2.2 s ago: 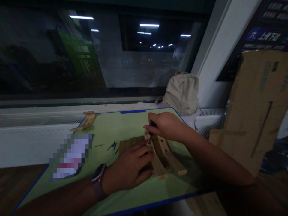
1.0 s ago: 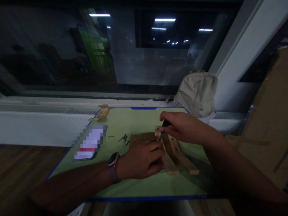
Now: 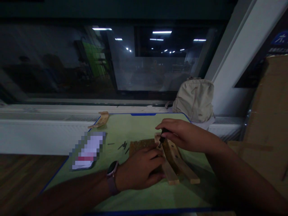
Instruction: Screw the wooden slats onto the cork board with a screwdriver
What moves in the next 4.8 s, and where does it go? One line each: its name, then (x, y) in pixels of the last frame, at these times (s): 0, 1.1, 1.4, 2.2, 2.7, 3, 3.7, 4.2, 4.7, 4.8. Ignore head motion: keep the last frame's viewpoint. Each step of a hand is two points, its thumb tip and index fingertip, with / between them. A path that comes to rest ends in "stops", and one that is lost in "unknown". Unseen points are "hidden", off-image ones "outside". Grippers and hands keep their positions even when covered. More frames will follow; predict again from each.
black-handled screwdriver: (162, 138) (163, 134) (165, 136) (167, 136) (164, 136) (163, 137) (162, 137) (166, 138) (166, 143) (167, 141)
right hand: (162, 133)/(156, 131) (159, 138)/(161, 135) (156, 138)/(161, 137) (161, 137)/(170, 138) (163, 131)/(169, 134) (163, 137)/(165, 140) (162, 131)/(164, 134) (164, 139)/(167, 139) (169, 146)/(167, 145) (169, 142)/(167, 144)

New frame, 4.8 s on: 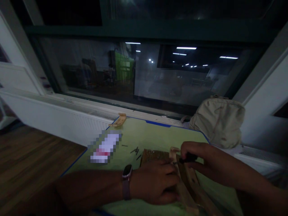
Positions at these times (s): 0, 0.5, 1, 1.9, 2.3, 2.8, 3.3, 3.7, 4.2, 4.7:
black-handled screwdriver: (185, 160) (182, 154) (182, 155) (181, 151) (183, 153) (183, 152) (180, 152) (181, 153) (181, 149) (183, 154)
left hand: (182, 202)/(177, 186) (181, 203)/(179, 186) (181, 201)/(181, 187) (176, 198)/(182, 188) (177, 198)/(182, 188) (175, 197)/(181, 188) (177, 198)/(182, 187) (177, 198)/(182, 187) (178, 199)/(180, 188) (180, 201)/(179, 186)
right hand: (188, 162)/(186, 164) (183, 156)/(178, 151) (178, 149)/(187, 153) (176, 151)/(179, 149) (183, 155)/(178, 148) (175, 153)/(182, 154) (176, 151)/(178, 150) (175, 149)/(183, 145) (174, 151)/(179, 148) (185, 155)/(181, 154)

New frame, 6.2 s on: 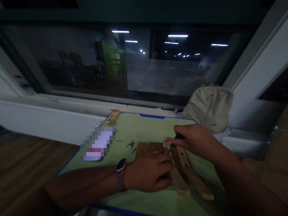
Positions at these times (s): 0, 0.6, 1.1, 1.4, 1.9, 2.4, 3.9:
black-handled screwdriver: (177, 138) (172, 141) (178, 142) (179, 141) (178, 145) (176, 140) (176, 141)
right hand: (169, 141)/(177, 138) (168, 146)/(171, 143) (176, 139)/(181, 140) (184, 142)/(181, 141) (182, 145)/(178, 150) (172, 142)/(176, 141) (169, 145)/(176, 142)

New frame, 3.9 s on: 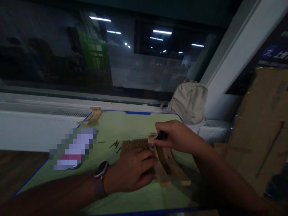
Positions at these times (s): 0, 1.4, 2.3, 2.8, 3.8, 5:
right hand: (152, 141)/(159, 137) (152, 134)/(158, 133) (152, 141)/(156, 141) (159, 143)/(162, 147) (151, 134)/(159, 131) (153, 142)/(157, 138)

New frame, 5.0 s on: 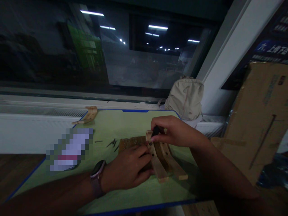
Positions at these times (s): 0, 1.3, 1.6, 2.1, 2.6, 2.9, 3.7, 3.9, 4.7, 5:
black-handled screwdriver: (155, 133) (171, 127) (183, 129) (177, 134) (162, 130) (157, 129) (161, 131) (159, 132) (151, 128) (154, 127)
left hand: (153, 171)/(153, 163) (153, 171)/(151, 164) (150, 170)/(152, 162) (152, 170)/(153, 157) (155, 171)/(150, 159) (156, 170)/(150, 156) (152, 166)/(152, 159) stops
right hand: (149, 139)/(153, 135) (171, 123)/(179, 125) (190, 121)/(190, 128) (183, 130)/(182, 131) (165, 128)/(168, 118) (158, 127)/(163, 120) (163, 132)/(169, 125) (161, 134)/(166, 126) (155, 126)/(144, 123) (155, 126)/(149, 123)

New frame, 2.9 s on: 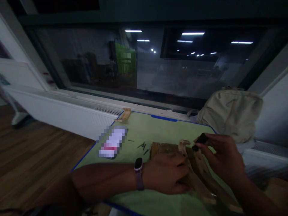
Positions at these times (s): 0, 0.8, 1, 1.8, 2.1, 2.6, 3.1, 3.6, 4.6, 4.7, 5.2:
black-handled screwdriver: (197, 145) (202, 149) (199, 149) (191, 143) (194, 142) (195, 146) (196, 147) (195, 143) (197, 146) (197, 147) (194, 146)
left hand: (192, 193)/(184, 173) (187, 186)/(187, 177) (188, 186)/(189, 176) (188, 186)/(187, 176) (187, 187)/(188, 175) (191, 190)/(185, 174) (191, 189)/(184, 174) (191, 190)/(185, 174) (190, 188)/(186, 174) (190, 188)/(187, 175) (189, 186)/(190, 175)
right hand: (198, 143)/(205, 137) (204, 151)/(216, 145) (201, 152)/(210, 145) (195, 141)/(183, 135) (195, 141)/(189, 136) (190, 138)/(200, 143) (198, 149)/(193, 145) (188, 142)/(194, 141) (199, 144)/(189, 140) (200, 144)/(190, 139) (188, 131)/(197, 140)

